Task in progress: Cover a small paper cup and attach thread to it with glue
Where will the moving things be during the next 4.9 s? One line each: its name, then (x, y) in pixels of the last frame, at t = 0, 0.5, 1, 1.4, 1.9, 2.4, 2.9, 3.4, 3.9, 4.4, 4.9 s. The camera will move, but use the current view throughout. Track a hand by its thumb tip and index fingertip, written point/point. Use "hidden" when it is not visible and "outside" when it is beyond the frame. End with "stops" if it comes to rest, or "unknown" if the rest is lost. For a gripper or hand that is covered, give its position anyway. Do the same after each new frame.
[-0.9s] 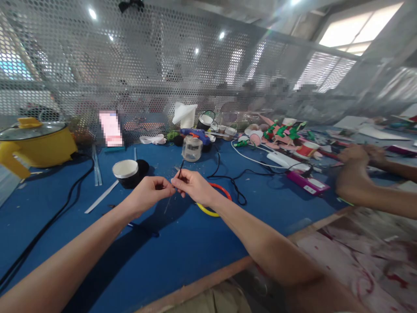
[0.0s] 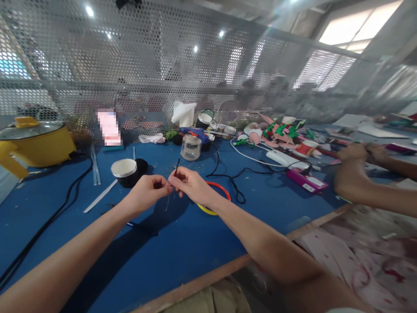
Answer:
thin wire wrapped in black thread: (173, 179) (175, 180) (175, 181) (176, 179) (140, 152) (149, 162) (160, 170) (172, 173) (145, 149) (150, 160) (169, 177)
small black paper cup, white inside: (124, 172) (124, 172) (124, 172) (124, 172) (124, 172) (124, 172) (124, 172) (124, 172) (159, 142) (157, 156) (158, 158)
ball of black thread: (141, 166) (141, 166) (141, 166) (141, 166) (141, 166) (158, 168) (153, 143) stops
left hand: (175, 188)/(169, 194) (173, 189)/(171, 191) (175, 187)/(169, 194) (175, 184)/(170, 191) (147, 158)/(141, 164) (154, 165)/(147, 172) (167, 173)/(161, 181) (175, 179)/(171, 184) (150, 159)/(147, 163) (152, 168)/(149, 173) (170, 184)/(166, 189)
right hand: (167, 179)/(173, 183) (168, 178)/(175, 182) (167, 179)/(172, 182) (170, 173)/(174, 182) (147, 172)/(141, 162) (150, 162)/(152, 160) (166, 162)/(162, 169) (141, 175)/(133, 166) (162, 147)/(163, 144) (163, 154)/(159, 147) (163, 176)/(167, 179)

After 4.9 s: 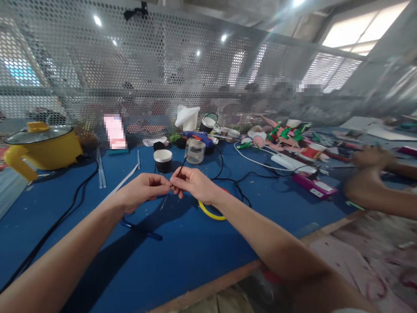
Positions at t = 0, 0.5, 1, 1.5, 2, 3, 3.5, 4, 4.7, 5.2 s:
thin wire wrapped in black thread: (175, 181) (177, 180) (179, 178) (178, 180) (179, 181) (177, 181) (178, 181) (168, 174) stops
left hand: (175, 188)/(171, 193) (173, 188)/(170, 192) (177, 187)/(173, 192) (176, 189)/(172, 193) (177, 189)/(174, 191) (177, 189)/(174, 193) (177, 190)/(172, 194) (173, 181)/(167, 185) (172, 181)/(167, 186) (171, 179)/(167, 181)
right hand: (168, 180)/(172, 182) (170, 180)/(175, 182) (171, 179)/(175, 181) (171, 179)/(177, 184) (171, 178)/(177, 182) (170, 178)/(176, 183) (169, 179)/(178, 184) (173, 181)/(178, 180) (177, 185)/(180, 180) (173, 177)/(173, 180)

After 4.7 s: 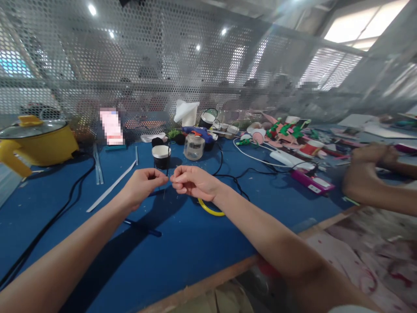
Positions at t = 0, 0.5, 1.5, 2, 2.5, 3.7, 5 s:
thin wire wrapped in black thread: (167, 172) (168, 170) (164, 168) (165, 171) (177, 175) stops
left hand: (170, 177)/(166, 182) (169, 175)/(166, 177) (166, 174)/(162, 176) (170, 176)/(165, 180) (174, 184)/(172, 186) (176, 182)/(171, 187) (177, 186)/(172, 191)
right hand: (176, 181)/(179, 176) (171, 173)/(171, 176) (177, 167)/(177, 170) (175, 175)/(175, 170) (171, 174)/(175, 176) stops

